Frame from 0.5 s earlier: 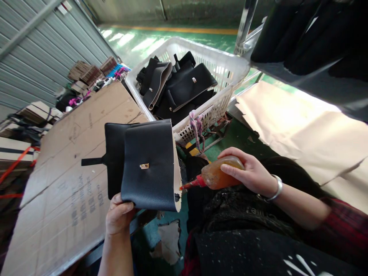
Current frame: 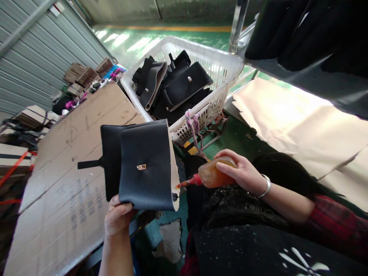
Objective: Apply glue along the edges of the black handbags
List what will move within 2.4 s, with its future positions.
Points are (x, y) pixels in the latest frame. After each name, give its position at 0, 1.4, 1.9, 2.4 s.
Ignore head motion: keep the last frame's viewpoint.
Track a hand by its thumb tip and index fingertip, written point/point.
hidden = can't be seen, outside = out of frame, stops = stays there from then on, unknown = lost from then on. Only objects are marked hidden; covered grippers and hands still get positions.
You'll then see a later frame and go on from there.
glue squeeze bottle with red nozzle: (214, 173) (221, 181) (219, 184) (225, 175)
left hand: (130, 207)/(127, 202) (130, 205)/(124, 198) (126, 203)/(124, 195) (128, 205)/(124, 199)
right hand: (215, 165)/(215, 162) (222, 175)/(221, 169) (220, 175)/(218, 169) (224, 168)/(224, 163)

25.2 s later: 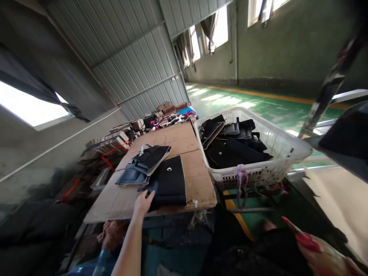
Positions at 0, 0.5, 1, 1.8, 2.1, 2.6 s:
glue squeeze bottle with red nozzle: hidden outside (318, 256) (242, 204) (222, 190) (223, 203)
black handbag with metal clasp: (168, 182) (178, 178) (187, 182) (185, 181) (191, 180) (199, 178)
left hand: (152, 191)/(149, 192) (171, 179)/(170, 184) (167, 193)/(162, 190) (178, 203)/(178, 196) (187, 187)/(185, 187) (197, 181)/(188, 181)

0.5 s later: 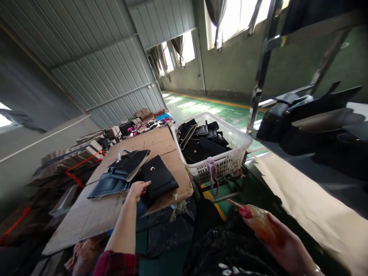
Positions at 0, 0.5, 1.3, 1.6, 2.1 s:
glue squeeze bottle with red nozzle: (262, 225) (257, 210) (209, 186) (194, 179) (195, 189)
black handbag with metal clasp: (158, 179) (167, 181) (165, 180) (170, 178) (176, 174)
left hand: (151, 180)/(150, 185) (147, 194)/(142, 193) (159, 200)/(158, 195) (166, 183)/(165, 185) (174, 176)/(167, 179)
right hand: (265, 214)/(258, 211) (254, 197)/(248, 196) unknown

